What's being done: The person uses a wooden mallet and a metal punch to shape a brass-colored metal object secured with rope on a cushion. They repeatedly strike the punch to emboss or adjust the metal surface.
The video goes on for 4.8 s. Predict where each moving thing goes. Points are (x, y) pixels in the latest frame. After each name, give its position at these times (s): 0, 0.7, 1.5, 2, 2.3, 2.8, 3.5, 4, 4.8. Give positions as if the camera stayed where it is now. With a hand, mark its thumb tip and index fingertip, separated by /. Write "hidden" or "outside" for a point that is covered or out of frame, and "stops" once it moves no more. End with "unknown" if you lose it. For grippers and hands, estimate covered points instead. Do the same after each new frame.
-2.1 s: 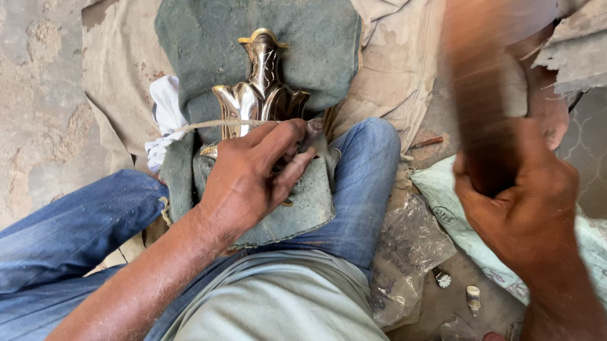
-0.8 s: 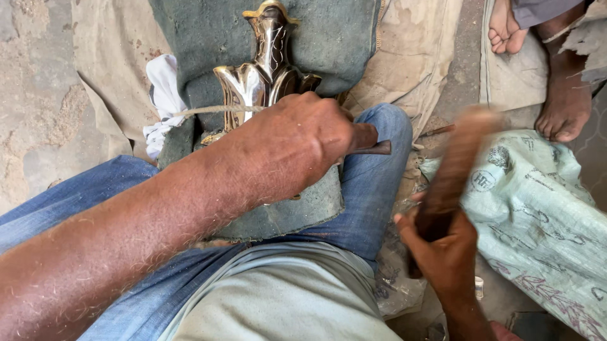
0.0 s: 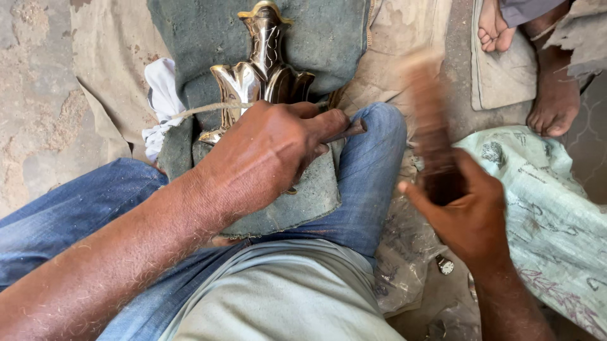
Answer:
flat wooden mallet: (432, 133) (472, 103) (464, 108) (431, 158) (407, 199) (415, 225) (422, 229) (413, 192) (501, 115)
dark metal punch: (343, 133) (306, 140) (337, 126) (358, 143) (359, 163) (356, 172) (352, 175) (351, 156) (309, 144)
left hand: (313, 139)/(347, 114) (303, 155)/(303, 131) (324, 148)/(331, 120) (332, 139)/(357, 129) (341, 148)/(367, 150) (337, 155)/(332, 157) (350, 155)/(341, 166) (328, 145)/(350, 148) (303, 165)/(302, 141)
right hand: (407, 188)/(428, 169) (424, 168)/(448, 136) (426, 182)/(445, 149) (404, 212)/(412, 189) (382, 234)/(399, 219) (376, 242)/(390, 236) (381, 241)/(397, 233) (378, 233)/(393, 218) (422, 180)/(446, 171)

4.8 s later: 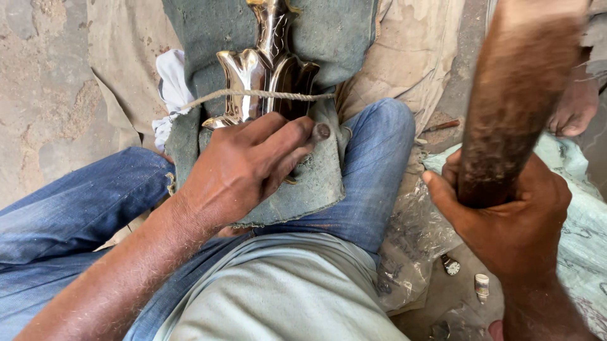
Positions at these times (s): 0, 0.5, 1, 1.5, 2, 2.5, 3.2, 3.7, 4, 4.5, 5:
flat wooden mallet: (512, 109) (378, 174) (521, 129) (397, 154) (399, 145) (400, 162) (393, 203) (413, 122) (395, 128) (417, 142) (430, 66)
dark metal punch: (315, 135) (316, 119) (317, 103) (322, 111) (327, 119) (332, 126) (182, 88) (224, 64) (249, 32) (216, 65) (264, 52)
shiny brass ornament: (267, 87) (267, 87) (267, 87) (267, 87) (267, 87) (267, 87) (267, 87) (262, 102) (280, 105) (274, 108) (274, 108)
left hand: (308, 156)/(308, 132) (296, 166)/(287, 155) (320, 134)/(307, 113) (319, 142)/(329, 109) (317, 139)/(319, 115) (324, 144)/(328, 122) (202, 100)/(194, 86) (243, 66)/(236, 54) (267, 33)/(258, 26) (232, 82)/(231, 61) (283, 79)/(280, 46)
right hand: (429, 175)/(453, 166) (419, 193)/(437, 175) (423, 199)/(450, 157) (429, 202)/(442, 181) (426, 199)/(445, 182) (412, 215)/(434, 197) (371, 217)/(379, 207) (366, 158)/(379, 134) (349, 164)/(368, 143) (387, 157)/(398, 136) (386, 125)/(401, 87)

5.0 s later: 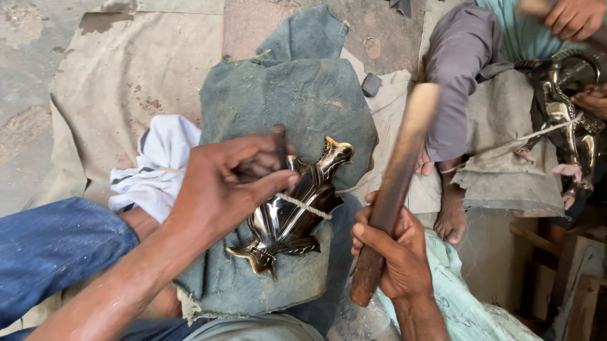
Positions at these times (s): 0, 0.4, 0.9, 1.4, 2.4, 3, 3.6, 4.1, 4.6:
flat wooden mallet: (394, 189) (476, 166) (475, 103) (421, 140) (382, 221) (409, 124) (442, 130) (410, 113) (350, 137)
dark metal punch: (281, 152) (334, 139) (336, 144) (326, 140) (244, 158) (279, 150) (293, 173) (274, 170) (266, 168)
left hand: (292, 177)/(295, 150) (334, 164)/(331, 138) (335, 166)/(333, 142) (329, 164)/(318, 148) (255, 183)/(247, 175) (278, 179)/(284, 135) (285, 195)/(300, 160) (278, 194)/(274, 158) (276, 189)/(259, 153)
right hand: (359, 226)/(368, 196) (398, 218)/(421, 186) (456, 160)/(478, 114) (466, 164)/(455, 129) (358, 260)/(367, 238) (424, 188)/(425, 151) (422, 212)/(421, 177) (442, 186)/(443, 143) (417, 154)/(379, 102)

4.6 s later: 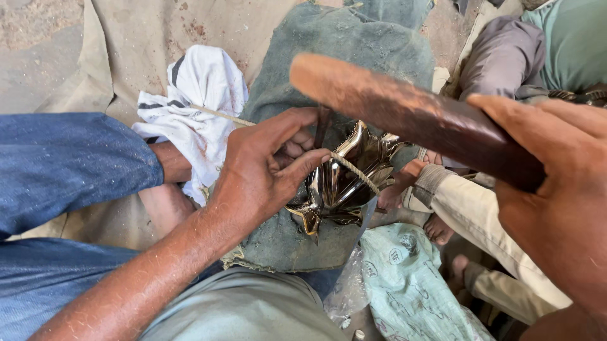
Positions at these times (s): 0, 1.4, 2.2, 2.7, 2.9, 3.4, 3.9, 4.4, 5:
flat wooden mallet: (422, 121) (458, 187) (513, 259) (492, 129) (453, 115) (464, 90) (531, 91) (489, 115) (427, 179)
dark metal punch: (321, 133) (370, 162) (349, 139) (328, 132) (326, 133) (306, 134) (317, 135) (341, 131) (363, 154)
left hand: (325, 156)/(318, 115) (343, 179)/(382, 153) (336, 158)/(359, 125) (323, 159)/(328, 112) (320, 162)/(323, 119) (315, 162)/(304, 123) (324, 160)/(319, 113) (335, 163)/(340, 117) (351, 175)/(375, 141)
right hand: (487, 154)/(471, 94) (421, 248)/(441, 226) (426, 255)/(449, 244) (468, 194)/(494, 139) (479, 181)/(490, 122) (465, 139)/(456, 90) (489, 153)/(510, 104) (457, 179)/(465, 144) (427, 234)/(438, 209)

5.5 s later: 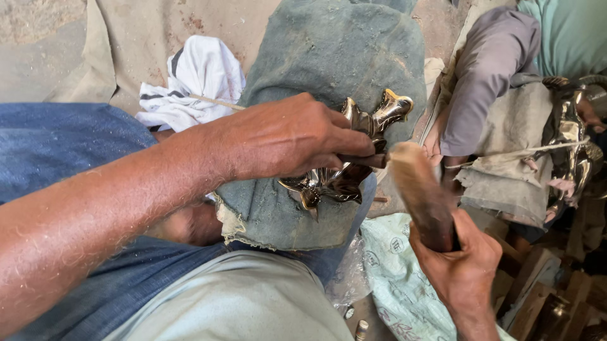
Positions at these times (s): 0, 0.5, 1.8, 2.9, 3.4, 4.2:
flat wooden mallet: (422, 199) (449, 243) (461, 72) (436, 150) (408, 210) (462, 130)
dark metal punch: (360, 159) (350, 178) (314, 116) (348, 137) (352, 180) (334, 118)
left hand: (338, 174)/(370, 151) (322, 173)/(362, 169) (323, 140)/(312, 109) (337, 164)/(350, 125) (326, 180)/(367, 165) (326, 148)/(333, 109)
right hand: (418, 226)/(431, 217) (417, 233)/(443, 224) (447, 118)/(443, 65) (451, 198)/(467, 173) (425, 225)/(443, 215) (450, 191)/(465, 167)

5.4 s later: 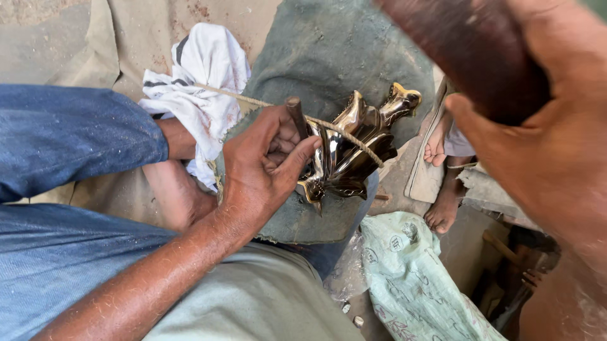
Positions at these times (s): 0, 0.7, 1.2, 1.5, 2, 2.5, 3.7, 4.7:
flat wooden mallet: (469, 47) (333, 67) (341, 74) (339, 92) (480, 91) (517, 145) (547, 173) (444, 82)
dark metal punch: (299, 121) (287, 129) (289, 132) (295, 131) (333, 127) (363, 147) (301, 133) (318, 133)
left hand: (314, 143)/(297, 127) (307, 139)/(283, 139) (313, 143)/(289, 140) (315, 146)/(291, 145) (335, 155)/(328, 118) (348, 166)/(367, 136) (314, 151)/(298, 139) (333, 159)/(325, 132)
right hand: (427, 91)/(407, 12) (455, 119)/(428, 59) (453, 113)/(425, 40) (449, 126)/(413, 60) (464, 148)/(469, 101) (461, 208)/(483, 196) (464, 212)/(493, 182) (481, 143)/(477, 83)

